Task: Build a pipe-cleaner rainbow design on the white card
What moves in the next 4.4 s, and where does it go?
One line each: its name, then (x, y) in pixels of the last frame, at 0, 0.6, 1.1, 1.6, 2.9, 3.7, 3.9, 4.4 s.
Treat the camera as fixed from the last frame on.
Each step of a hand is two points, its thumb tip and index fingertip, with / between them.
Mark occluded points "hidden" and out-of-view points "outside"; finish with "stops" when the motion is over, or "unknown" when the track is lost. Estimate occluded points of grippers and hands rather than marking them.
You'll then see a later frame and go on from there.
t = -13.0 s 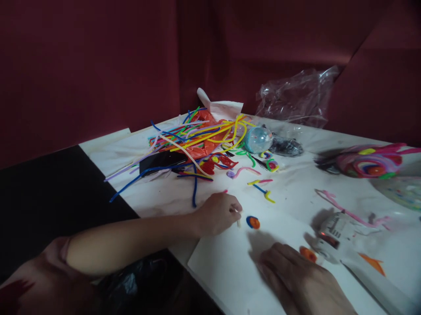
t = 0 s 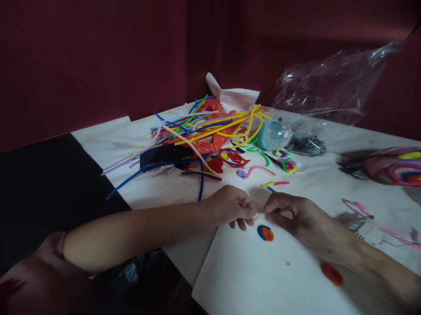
short cream-white pipe cleaner: (259, 215) (253, 221) (256, 223) (259, 221) (256, 224) (257, 227) hidden hidden
left hand: (255, 215)/(254, 214) (254, 229)/(259, 228) (253, 229)/(257, 227) (252, 225)/(250, 228) (253, 227)/(257, 225) (254, 228)/(258, 226) (254, 230)/(255, 227) (251, 227)/(251, 229)
right hand: (264, 211)/(264, 218) (264, 220)/(260, 228) (265, 215)/(265, 222) (266, 218)/(266, 225) (272, 220)/(265, 224) (272, 219)/(266, 225) stops

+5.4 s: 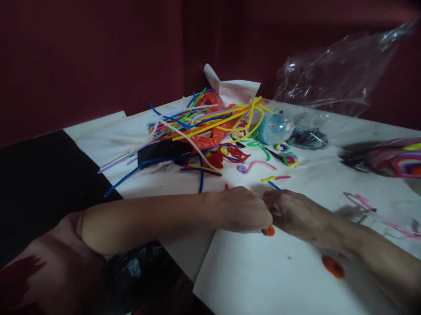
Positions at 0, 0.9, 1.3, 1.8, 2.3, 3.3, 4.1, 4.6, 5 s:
left hand: (258, 228)/(249, 226) (259, 226)/(254, 225) (253, 220)/(250, 226) (255, 222)/(254, 225) (254, 217)/(259, 222) (254, 219)/(263, 227) (249, 225)/(259, 226) (247, 237)/(251, 234) (249, 239)/(251, 234)
right hand: (275, 215)/(272, 221) (265, 227)/(267, 225) (262, 226)/(266, 225) (263, 226)/(268, 225) (265, 226)/(266, 227) (267, 228)/(271, 231) (270, 227)/(267, 230) stops

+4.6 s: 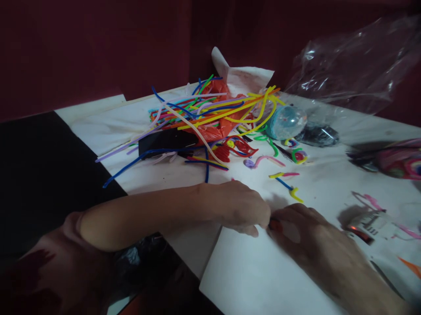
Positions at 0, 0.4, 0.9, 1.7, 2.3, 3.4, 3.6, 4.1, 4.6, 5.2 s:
left hand: (254, 234)/(258, 230) (256, 236)/(258, 230) (259, 246)/(255, 231) (258, 243)/(265, 232) (260, 244)/(261, 232) (271, 220)/(275, 223) (272, 220)/(276, 223) (275, 222)/(276, 226) (274, 222)/(276, 224) (274, 221)/(288, 213)
right hand: (280, 224)/(273, 225) (279, 226)/(272, 225) (282, 228)/(278, 232) (277, 227)/(274, 227) (286, 231)/(273, 226) (289, 230)/(276, 229) (292, 232)/(276, 229) (292, 232)/(280, 234) (308, 230)/(293, 214) (293, 222)/(274, 220)

